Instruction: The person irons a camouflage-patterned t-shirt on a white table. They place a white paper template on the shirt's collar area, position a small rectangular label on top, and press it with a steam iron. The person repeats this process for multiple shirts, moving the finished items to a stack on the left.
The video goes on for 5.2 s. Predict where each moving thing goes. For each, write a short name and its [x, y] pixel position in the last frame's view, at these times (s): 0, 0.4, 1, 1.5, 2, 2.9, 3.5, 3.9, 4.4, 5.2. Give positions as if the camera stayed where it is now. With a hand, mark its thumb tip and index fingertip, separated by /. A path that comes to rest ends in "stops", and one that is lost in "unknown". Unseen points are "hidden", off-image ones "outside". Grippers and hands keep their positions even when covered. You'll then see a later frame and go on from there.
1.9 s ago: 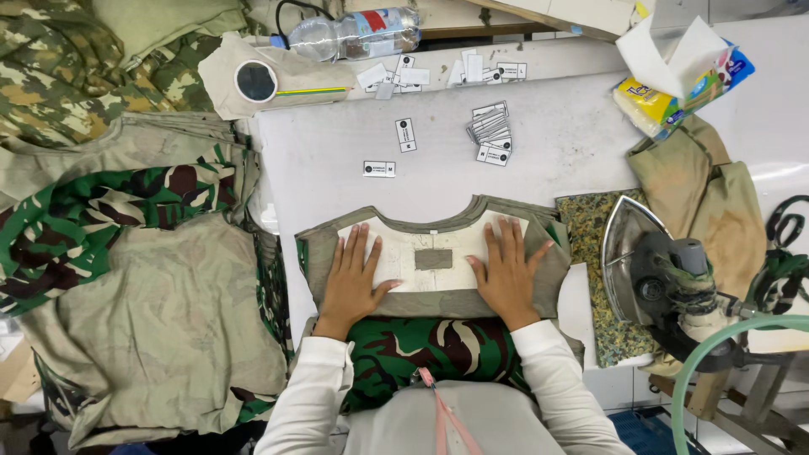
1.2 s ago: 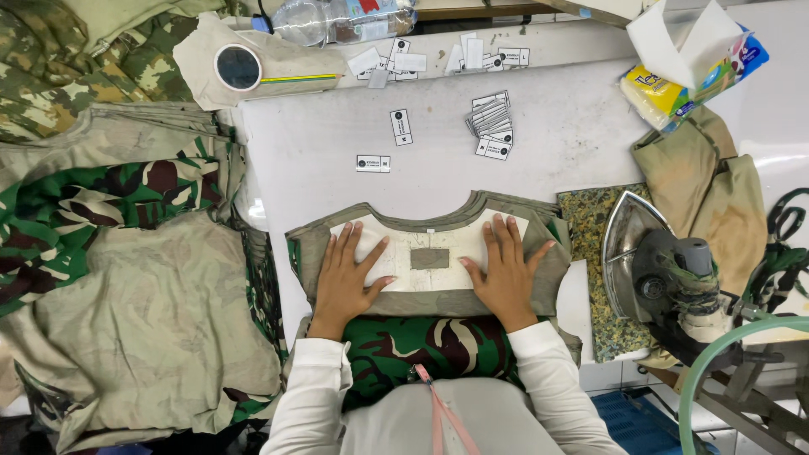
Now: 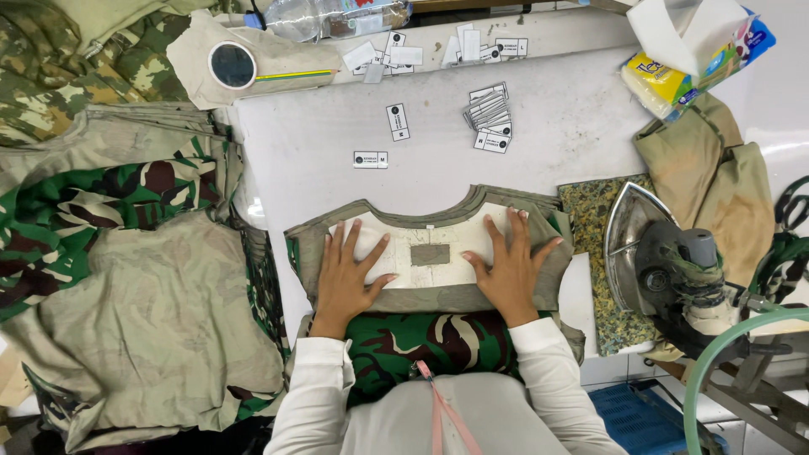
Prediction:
steam iron with green hose: [662, 268] [662, 268] [662, 268] [662, 268] [662, 268] [662, 268] [662, 268] [662, 268] [662, 268] [585, 270]
small white rectangular label: [370, 159] [370, 159] [370, 159] [370, 159] [370, 159] [428, 178] [447, 225] [429, 271] stops
left hand: [398, 277]/[390, 236] [397, 275]/[389, 237] [397, 277]/[388, 237] [399, 277]/[390, 237] [395, 281]/[400, 243] [396, 285]/[399, 248] [395, 286]/[397, 249] [395, 295]/[413, 267] unknown
right hand: [464, 252]/[487, 219] [464, 253]/[489, 220] [465, 253]/[488, 221] [466, 255]/[490, 223] [437, 205]/[449, 197] [444, 177]/[440, 176] [451, 221]/[452, 211] [438, 263]/[447, 250] [437, 257]/[453, 242] [589, 276]/[619, 255]

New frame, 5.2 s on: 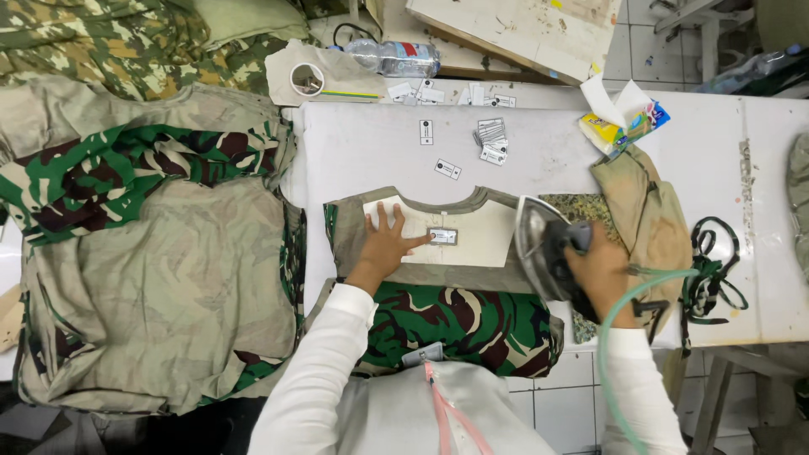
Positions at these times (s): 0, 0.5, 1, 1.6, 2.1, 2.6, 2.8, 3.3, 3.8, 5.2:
white paper collar template: [440, 236] [440, 236] [440, 236] [305, 212] [215, 257] [215, 257] [215, 257] [215, 257] [215, 257] [219, 244]
steam iron with green hose: [561, 255] [483, 249] [457, 234] [493, 252] [466, 237] [615, 260] stops
camouflage shirt panel: [440, 322] [440, 322] [440, 322] [440, 322] [440, 322] [440, 322] [440, 322] [442, 320] [443, 243] [443, 251]
left hand: [411, 252]/[430, 236] [410, 253]/[429, 236] [382, 231]/[352, 216] [255, 269]/[202, 271] [375, 366]/[385, 349] [382, 335]/[385, 309] [379, 325]/[383, 320] [412, 327]/[407, 292] [379, 208]/[372, 206] [207, 305]/[165, 324]
right hand: [567, 248]/[587, 231] [473, 239]/[487, 223] [442, 214]/[460, 206] [494, 260]/[509, 239] [457, 210]/[469, 203] [621, 253]/[658, 218] [503, 358]/[510, 333] [535, 311]/[526, 317] [526, 222]/[524, 214] [494, 209]/[509, 182]

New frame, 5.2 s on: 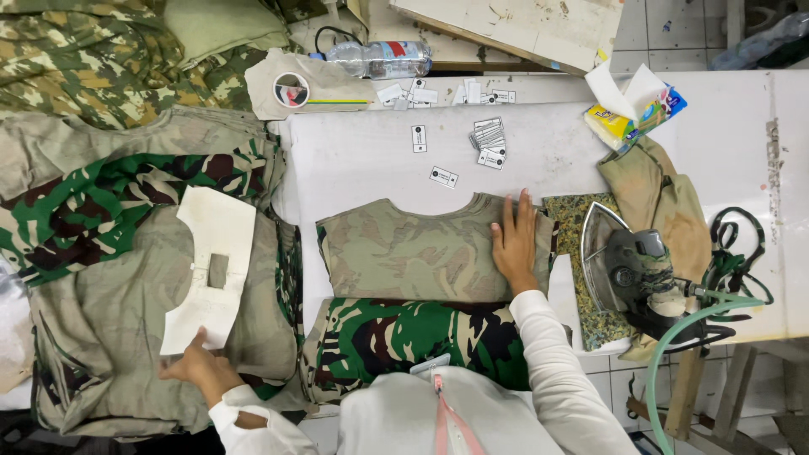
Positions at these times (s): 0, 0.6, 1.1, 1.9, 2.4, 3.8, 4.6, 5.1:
white paper collar template: [214, 270] [438, 232] [437, 245] [437, 250] stops
left hand: [206, 335]/[165, 356] [361, 225]/[351, 216] [407, 258]/[402, 227] [411, 261]/[399, 230] [413, 259]/[399, 227] [412, 272]/[410, 233] stops
right hand: [494, 223]/[509, 195] [538, 220]/[542, 197] [477, 247]/[480, 220] [479, 246]/[480, 230] [486, 238]/[483, 231] [475, 254]/[484, 230] stops

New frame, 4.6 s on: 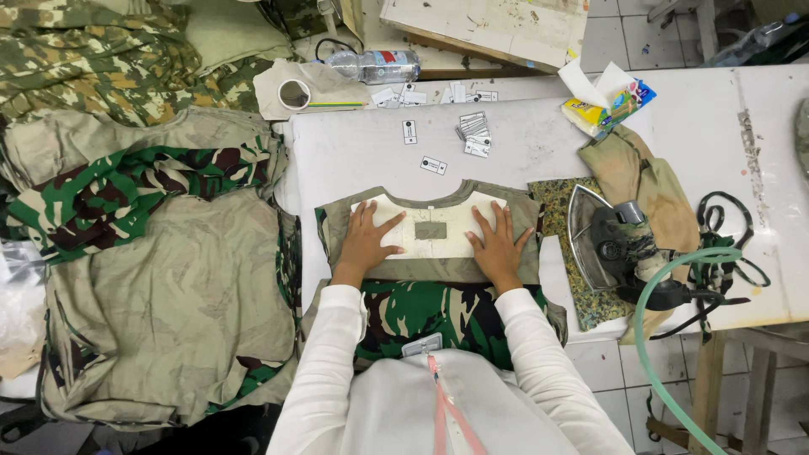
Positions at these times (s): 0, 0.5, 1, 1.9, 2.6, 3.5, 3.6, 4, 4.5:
steam iron with green hose: [616, 246] [616, 246] [616, 246] [616, 246] [612, 246] [474, 244] [470, 243] [457, 239] [506, 234]
small white rectangular label: [434, 166] [434, 166] [435, 170] [432, 232] stops
left hand: [404, 251]/[402, 216] [402, 252]/[402, 218] [403, 252]/[404, 217] [403, 252]/[420, 228] [402, 251]/[422, 226] [404, 253]/[419, 231] [404, 253]/[420, 231] [403, 252]/[409, 216] [374, 240]/[347, 223]
right hand: [467, 233]/[473, 211] [466, 234]/[471, 212] [439, 174]/[442, 169] [437, 234]/[450, 221] [608, 226]/[640, 227] [459, 236]/[475, 219] [457, 235]/[472, 221] [440, 222]/[459, 211] [500, 210]/[522, 206]

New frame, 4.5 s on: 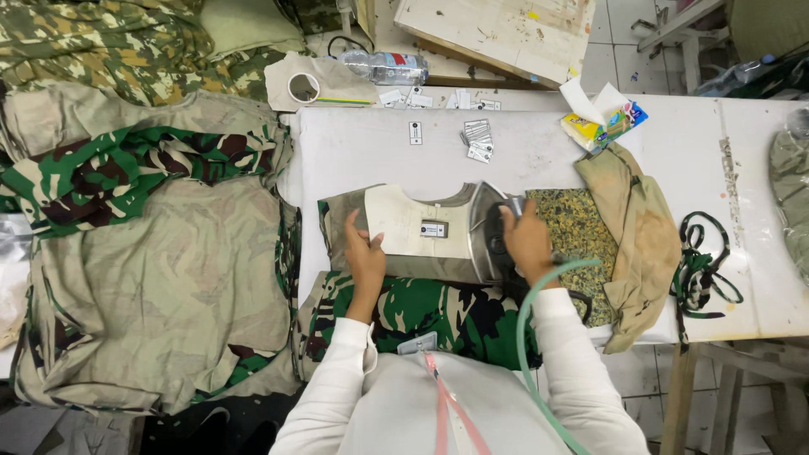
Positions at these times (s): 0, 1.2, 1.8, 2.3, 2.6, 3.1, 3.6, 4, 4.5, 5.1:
white paper collar template: [430, 227] [254, 235] [254, 235] [254, 235] [254, 235] [254, 235] [254, 235] [254, 235] [256, 227] [261, 226]
steam iron with green hose: [504, 236] [604, 261] stops
camouflage shirt panel: [430, 313] [430, 313] [438, 319] [438, 256] [433, 238] [434, 235] [427, 232] [427, 232] [426, 231] [442, 180]
left hand: [379, 233]/[352, 215] [375, 344]/[377, 339] [442, 351]/[431, 322] [353, 252]/[363, 241] [358, 194]/[355, 200] [421, 241]/[408, 204] [393, 202]/[381, 174] [212, 281]/[156, 311] [295, 242]/[269, 233] [372, 213]/[369, 189]
right hand: [503, 211]/[523, 209] [611, 243]/[639, 212] [520, 317]/[514, 320] [534, 242]/[528, 229] [513, 208]/[505, 198] [490, 193]/[488, 195] [437, 234]/[426, 213] [429, 230]/[425, 205] [428, 207]/[429, 209] [488, 206]/[496, 181]

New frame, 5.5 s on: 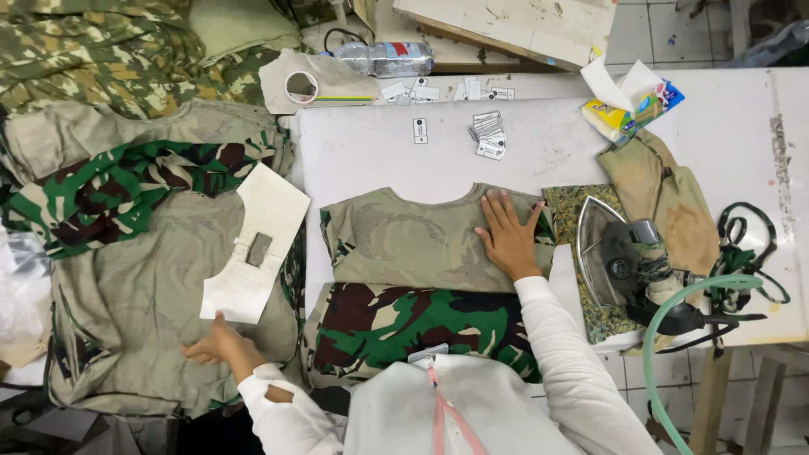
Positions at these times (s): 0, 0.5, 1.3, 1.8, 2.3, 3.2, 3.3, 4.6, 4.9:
white paper collar template: [255, 248] [268, 233] [440, 243] [432, 221] [437, 224] stops
left hand: [218, 311]/[176, 352] [241, 276]/[198, 307] [393, 217]/[370, 211] [391, 217]/[379, 185] [416, 244]/[407, 210] stops
right hand: [474, 228]/[480, 198] [495, 234]/[504, 215] [549, 225]/[567, 209] [474, 225]/[483, 201] [477, 220]/[489, 202] [479, 218]/[481, 201] [479, 218]/[481, 201] [473, 222]/[480, 201] [472, 222]/[480, 201]

